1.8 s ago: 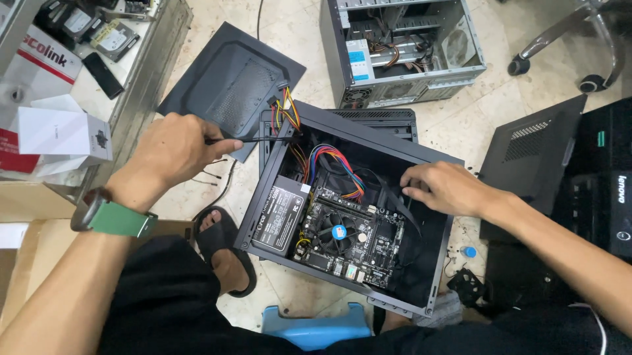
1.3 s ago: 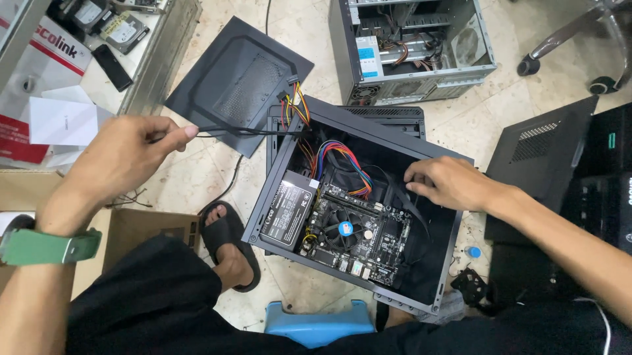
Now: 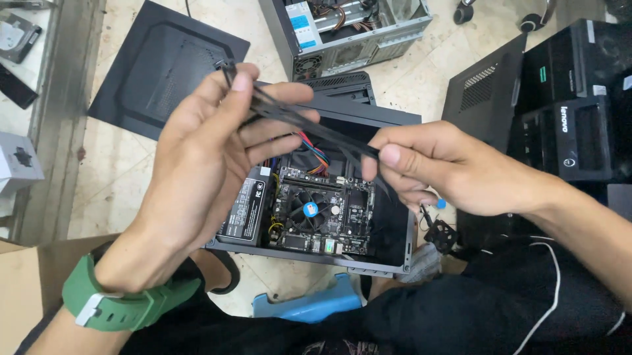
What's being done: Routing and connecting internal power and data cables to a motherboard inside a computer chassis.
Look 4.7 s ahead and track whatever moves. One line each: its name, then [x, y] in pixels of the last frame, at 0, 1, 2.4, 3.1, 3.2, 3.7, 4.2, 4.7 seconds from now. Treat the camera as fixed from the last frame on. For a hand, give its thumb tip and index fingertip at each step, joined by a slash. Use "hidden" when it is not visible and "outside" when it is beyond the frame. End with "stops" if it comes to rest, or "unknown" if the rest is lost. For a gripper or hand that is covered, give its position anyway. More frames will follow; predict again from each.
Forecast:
bundle of thin black front-panel wires: [311, 126] [400, 38] [359, 106] [366, 121] [352, 73] [244, 58] [176, 84] [175, 73]
flat black ribbon cable: [379, 182] [379, 182] [379, 182] [379, 182] [379, 182] [313, 142] [319, 130] [329, 124]
left hand: [237, 84]/[264, 79] [303, 64]/[306, 77] [309, 110]/[301, 142] [329, 133]/[329, 139] [275, 94]/[281, 99] [200, 88]/[197, 73] [246, 151]/[229, 150] [220, 122]/[208, 132]
right hand: [385, 152]/[369, 182] [500, 75]/[472, 103] [422, 123]/[400, 109] [418, 125]/[389, 117] [478, 57]/[396, 66] [303, 138]/[322, 148] [320, 131]/[316, 126] [333, 123]/[322, 112]

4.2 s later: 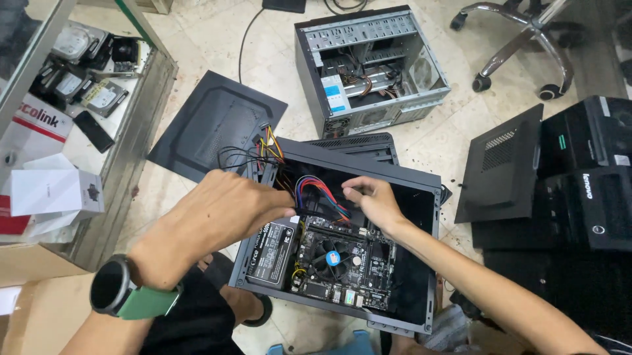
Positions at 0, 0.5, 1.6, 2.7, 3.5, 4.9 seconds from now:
bundle of thin black front-panel wires: [237, 160] [233, 144] [312, 196] [359, 193] [416, 175] [413, 183]
flat black ribbon cable: [346, 192] [357, 189] [348, 242] [350, 246] [382, 205] [345, 194]
left hand: [286, 215]/[271, 213] [262, 184]/[250, 192] [310, 203]/[314, 203] [306, 199]/[308, 197] [353, 173]/[345, 173] [322, 238]/[338, 211]
right hand: [347, 193]/[343, 188] [360, 189]/[350, 177] [306, 228]/[306, 190] [389, 181]/[377, 176] [490, 186]/[477, 168] [351, 204]/[341, 190]

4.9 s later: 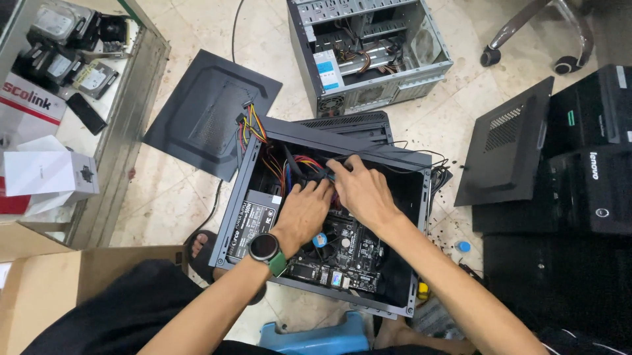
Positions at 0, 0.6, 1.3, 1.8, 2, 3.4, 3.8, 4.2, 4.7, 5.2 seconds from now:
bundle of thin black front-panel wires: [405, 158] [405, 158] [405, 158] [405, 158] [375, 148] [420, 148] [434, 143] [452, 145] [472, 165] [481, 165]
flat black ribbon cable: [334, 168] [338, 188] [343, 185] [346, 185] [373, 202] [383, 210] [392, 222] stops
left hand: [312, 213]/[329, 186] [335, 191]/[332, 192] [328, 179]/[333, 175] [338, 186]/[338, 186] [352, 203]/[339, 210] [375, 191]/[357, 205] [391, 166]/[397, 148] [399, 165]/[406, 159] [403, 173]/[408, 172] [407, 181]/[407, 180]
right hand: [339, 177]/[330, 163] [348, 166]/[342, 161] [356, 189]/[348, 170] [358, 187]/[348, 176] [387, 164]/[379, 140] [495, 136]/[484, 135] [548, 121]/[541, 125] [564, 122]/[557, 121] [616, 173]/[600, 179] outside/[617, 158]

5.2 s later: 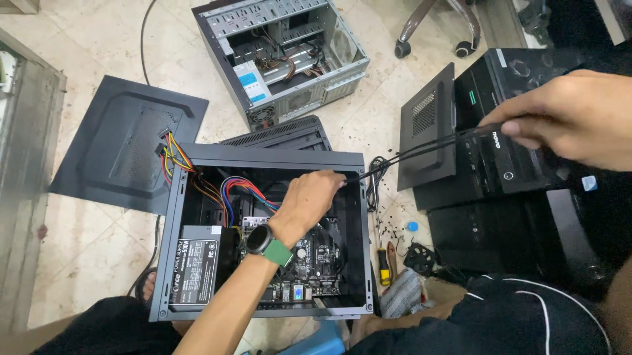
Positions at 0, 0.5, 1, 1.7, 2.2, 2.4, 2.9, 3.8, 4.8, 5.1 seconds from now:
bundle of thin black front-panel wires: [400, 158] [368, 153] [375, 159] [361, 191] [358, 207] [365, 216] [393, 208] [388, 207] [377, 208] [377, 208]
left hand: [339, 186]/[339, 185] [336, 186]/[332, 182] [310, 187]/[306, 191] [369, 206]/[381, 212] [362, 227]/[356, 239] [368, 241]/[357, 248] [368, 249]/[367, 263] [357, 237]/[361, 236] [367, 230]/[367, 213] [368, 228]/[374, 223]
right hand: [524, 126]/[499, 134] [418, 154]/[380, 175] [409, 205]/[390, 190] [377, 235]/[363, 222] [374, 244]/[365, 221] [366, 260]/[357, 255] [385, 231]/[380, 223] [397, 232]/[402, 237] [377, 234]/[377, 225] [373, 235]/[373, 223]

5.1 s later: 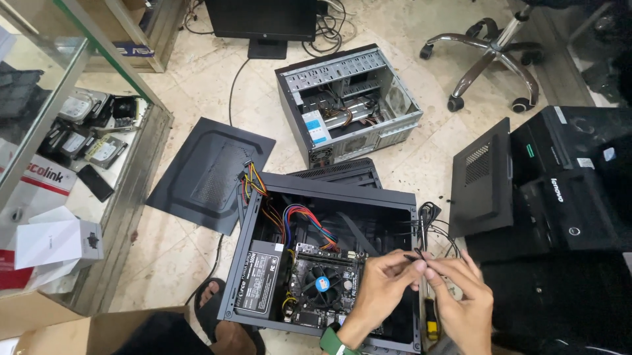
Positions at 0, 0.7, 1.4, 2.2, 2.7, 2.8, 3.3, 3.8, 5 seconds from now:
bundle of thin black front-panel wires: [430, 251] [432, 253] [437, 261] [441, 261] stops
left hand: [422, 267]/[428, 263] [421, 267]/[425, 265] [417, 264]/[418, 261] [424, 273]/[424, 269] [422, 271]/[422, 267] [423, 271]/[422, 267] [430, 277]/[435, 269] [428, 273]/[434, 262] [430, 278]/[433, 266]
right hand: [426, 275]/[426, 264] [428, 280]/[427, 272] [433, 279]/[433, 274] [427, 283]/[429, 262] [435, 282]/[439, 270] [434, 282]/[438, 272] [435, 281]/[437, 269] [447, 272]/[444, 268] [437, 278]/[437, 275]

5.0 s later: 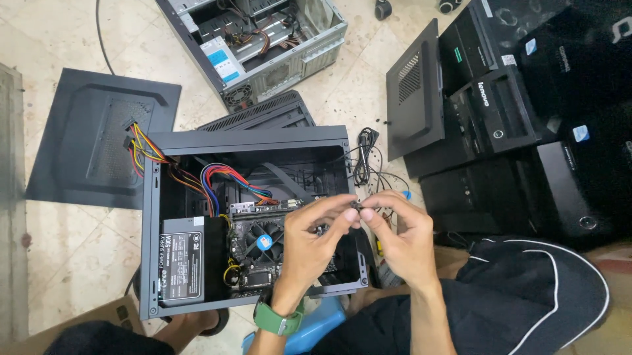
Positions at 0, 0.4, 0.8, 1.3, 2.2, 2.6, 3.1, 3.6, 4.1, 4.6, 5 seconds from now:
bundle of thin black front-panel wires: [367, 195] [365, 197] [365, 197] [364, 199] [368, 204] [371, 206] [376, 205] [377, 207] [373, 208] stops
left hand: [355, 213]/[356, 200] [347, 208]/[351, 193] [349, 212]/[349, 204] [349, 209]/[339, 194] [350, 209]/[345, 189] [361, 215]/[361, 199] [369, 217]/[366, 202] [381, 221]/[374, 206] [382, 227]/[366, 194] [392, 228]/[371, 189] [389, 225]/[385, 206]
right hand: [362, 211]/[362, 207] [362, 210]/[360, 206] [366, 210]/[362, 204] [360, 212]/[356, 208] [369, 225]/[369, 216] [367, 215]/[368, 212] [371, 211]/[368, 209] [374, 209]/[365, 221] [375, 216]/[371, 220] [381, 219]/[373, 210] [375, 218]/[367, 214]

